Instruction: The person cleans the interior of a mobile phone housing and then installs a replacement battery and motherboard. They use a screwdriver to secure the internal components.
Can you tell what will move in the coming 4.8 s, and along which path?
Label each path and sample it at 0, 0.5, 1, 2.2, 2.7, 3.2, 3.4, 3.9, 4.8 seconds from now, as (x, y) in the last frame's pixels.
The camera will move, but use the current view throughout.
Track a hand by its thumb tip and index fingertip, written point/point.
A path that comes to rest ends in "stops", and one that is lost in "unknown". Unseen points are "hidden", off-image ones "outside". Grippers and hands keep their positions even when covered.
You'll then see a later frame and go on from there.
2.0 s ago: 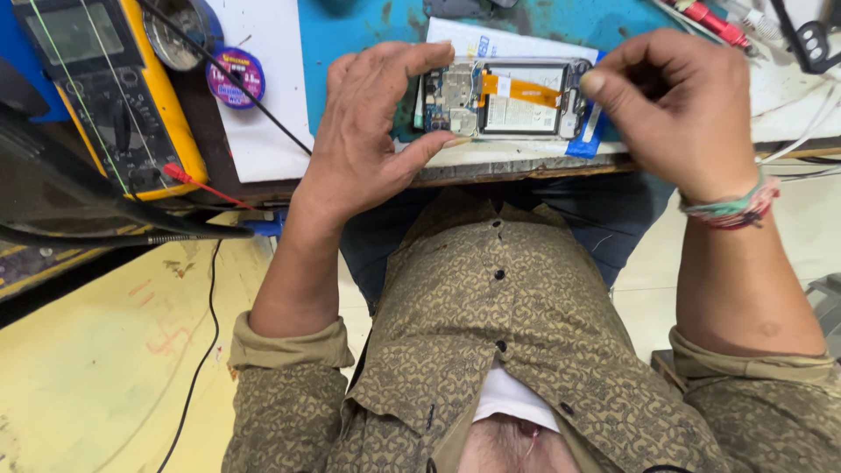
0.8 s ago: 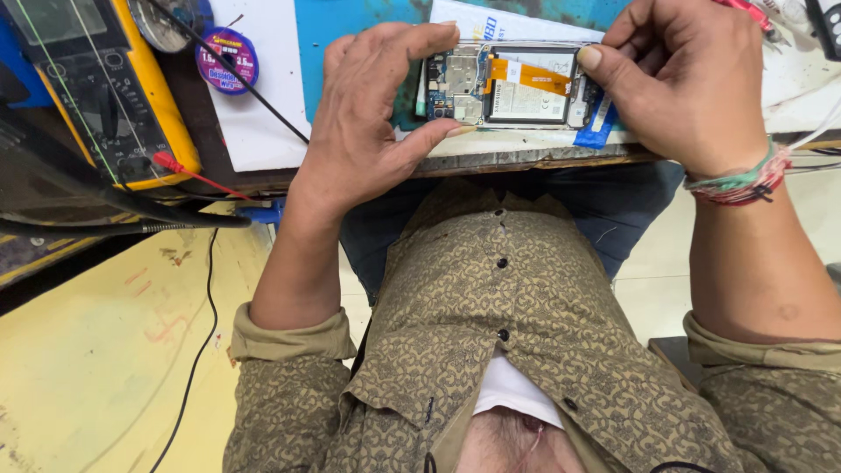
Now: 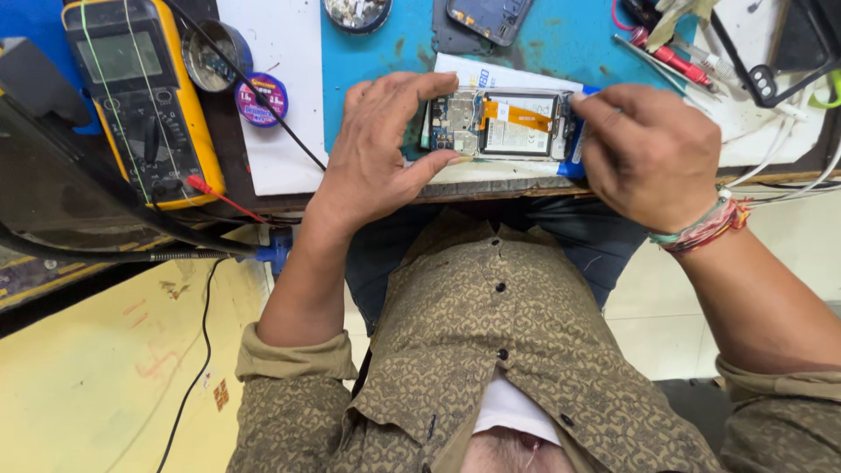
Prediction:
opened smartphone with battery: (503, 124) (502, 127) (503, 128) (498, 134) (495, 136) (490, 134) (490, 136) stops
left hand: (457, 162)/(447, 86) (459, 162)/(448, 85) (458, 162)/(449, 86) (456, 164)/(448, 87) (456, 168)/(452, 86) (459, 164)/(449, 92) (457, 163)/(448, 89) (459, 161)/(448, 109) (487, 173)/(481, 136)
right hand: (594, 129)/(582, 105) (580, 165)/(600, 149) (600, 143)/(593, 117) (569, 131)/(555, 102) (535, 127)/(499, 103) (494, 115)/(499, 79) (494, 109)/(500, 79) (496, 109)/(511, 84) (481, 109)/(498, 87)

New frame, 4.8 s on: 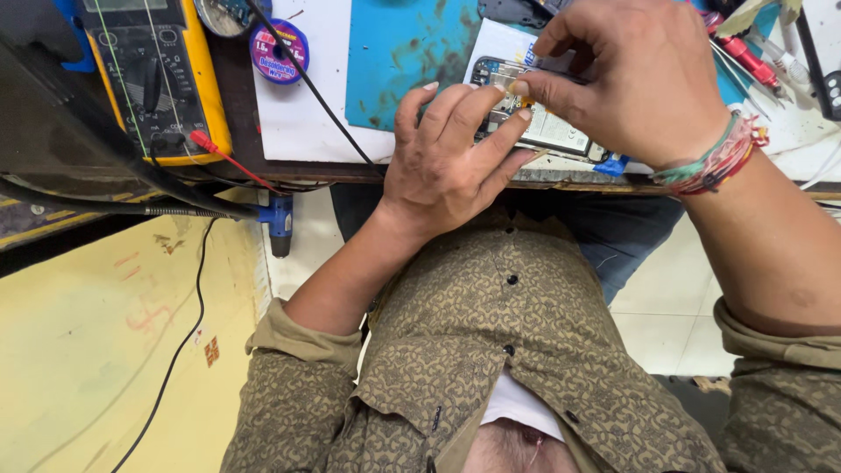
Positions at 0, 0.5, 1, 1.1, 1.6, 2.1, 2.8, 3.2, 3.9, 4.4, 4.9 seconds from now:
opened smartphone with battery: (539, 116) (543, 117) (541, 117) (542, 117) (526, 106) (533, 110) (538, 106) (537, 108) (525, 115) (560, 108) (557, 95)
black plastic motherboard cover: (503, 9) (503, 9) (503, 9) (503, 9) (503, 9) (503, 9) (503, 9) (503, 9) outside (474, 72) (533, 79)
left hand: (522, 155)/(522, 112) (526, 158)/(509, 113) (528, 153)/(501, 114) (525, 151)/(498, 109) (523, 149)/(490, 88) (528, 156)/(505, 87) (520, 158)/(502, 95) (488, 86)/(471, 43) (480, 2)/outside (485, 47)/outside (525, 137)/(513, 9)
right hand: (528, 82)/(552, 58) (525, 92)/(541, 63) (526, 98)/(540, 67) (521, 106)/(538, 64) (520, 100)/(536, 65) (548, 130)/(543, 85) (521, 139)/(535, 96) (547, 170)/(610, 104) (538, 177)/(587, 106) (575, 138)/(608, 73) (550, 90)/(554, 71)

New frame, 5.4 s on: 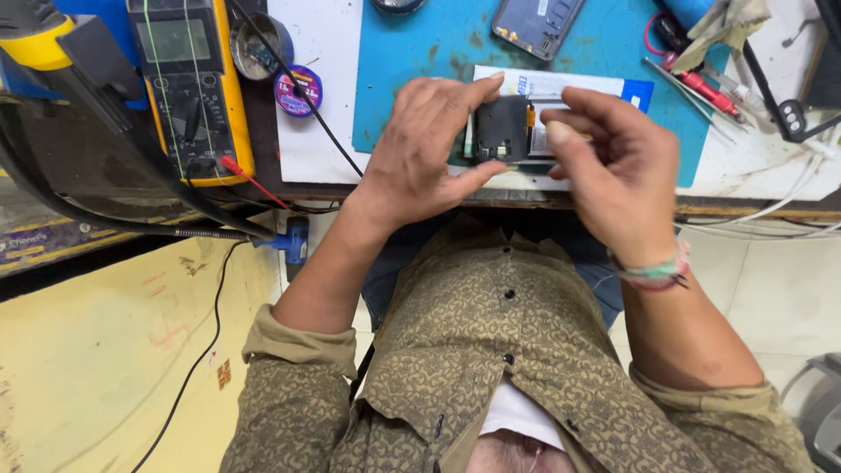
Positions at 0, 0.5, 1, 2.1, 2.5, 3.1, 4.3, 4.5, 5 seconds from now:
opened smartphone with battery: (541, 129) (555, 133) (560, 134) (561, 132) (540, 134) (530, 133) (538, 108) (544, 107) (544, 120)
left hand: (501, 172)/(498, 78) (498, 173)/(499, 87) (500, 173)/(503, 89) (500, 185)/(504, 118) (503, 207)/(485, 123) (505, 189)/(486, 115) (523, 201)/(502, 114) (529, 201)/(508, 111) (528, 205)/(509, 117)
right hand: (556, 133)/(547, 103) (498, 251)/(442, 269) (487, 268)/(447, 277) (522, 171)/(523, 131) (514, 159)/(513, 113) (513, 160)/(513, 110) (524, 143)/(532, 96) (528, 141)/(537, 101) (532, 146)/(538, 107)

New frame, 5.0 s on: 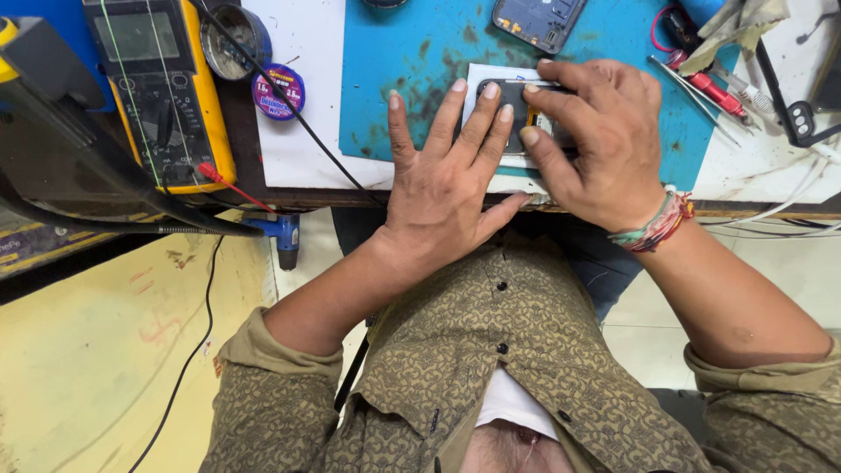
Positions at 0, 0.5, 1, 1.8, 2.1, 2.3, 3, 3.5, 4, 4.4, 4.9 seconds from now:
opened smartphone with battery: (541, 121) (546, 128) (543, 117) (544, 118) (537, 127) (499, 128) stops
black plastic motherboard cover: (506, 110) (503, 112) (499, 107) (502, 105) (502, 111) (485, 116) stops
red precision screwdriver: (714, 89) (714, 89) (669, 73) (658, 18) (626, 24) (603, 27) (512, 41) (490, 57) (513, 62) (514, 65) (496, 86)
left hand: (524, 199)/(504, 106) (531, 214)/(510, 106) (524, 211)/(512, 103) (530, 214)/(518, 103) (541, 222)/(516, 101) (536, 187)/(490, 80) (408, 107)/(398, 51) (437, 121)/(416, 72) (440, 106)/(428, 85) (445, 107)/(432, 92) (439, 111)/(429, 105)
right hand: (529, 138)/(535, 96) (547, 139)/(550, 103) (700, 123)/(698, 103) (680, 31)/(720, 2) (614, 18)/outside (606, 28)/outside (498, 46)/(540, 11) (477, 67)/(511, 23) (502, 63)/(548, 15) (502, 69)/(553, 18) (488, 93)/(526, 51)

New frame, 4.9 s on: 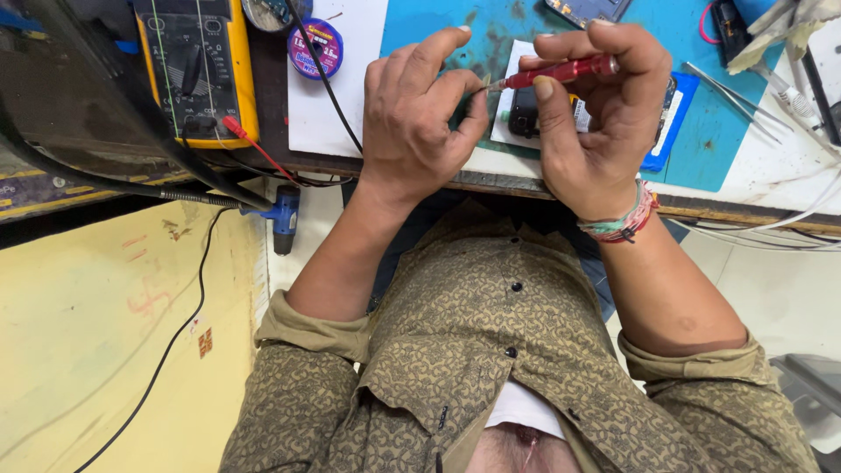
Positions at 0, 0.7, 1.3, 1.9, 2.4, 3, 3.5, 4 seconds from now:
opened smartphone with battery: (580, 108) (580, 102) (579, 103) (577, 118) (574, 127) (566, 126) (596, 113) (578, 105)
black plastic motherboard cover: (526, 105) (539, 93) (543, 95) (539, 99) (543, 101) (532, 87) (545, 99) (537, 96)
red precision screwdriver: (559, 72) (603, 49) (581, 58) (550, 74) (552, 78) (650, 103) (730, 123) (636, 168)
left hand: (479, 94)/(471, 87) (546, 152)/(522, 98) (547, 151)/(528, 95) (555, 153)/(531, 98) (563, 173)/(540, 101) (558, 196)/(542, 104) (567, 219)/(561, 110) (563, 196)/(551, 145)
right hand: (540, 81)/(594, 39) (608, 51)/(653, 15) (589, 63)/(605, 31) (576, 56)/(601, 38) (553, 61)/(591, 48) (557, 70)/(596, 51) (723, 125)/(799, 80) (641, 176)/(697, 151)

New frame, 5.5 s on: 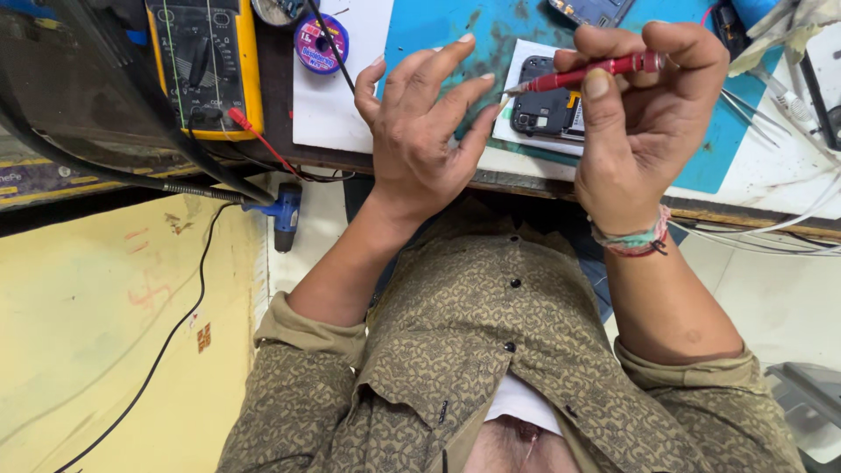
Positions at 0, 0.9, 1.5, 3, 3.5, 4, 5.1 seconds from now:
red precision screwdriver: (589, 72) (587, 91) (573, 29) (538, 34) (536, 51) hidden (578, 56)
left hand: (495, 109)/(486, 85) (502, 115)/(505, 96) (536, 132)/(513, 83) (533, 133)/(515, 85) (536, 135)/(518, 88) (518, 128)/(489, 76) (490, 111)/(484, 95)
right hand: (592, 73)/(647, 40) (585, 91)/(637, 59) (589, 26)/(597, 8) (543, 32)/(562, 13) (536, 27)/(567, 9) unknown

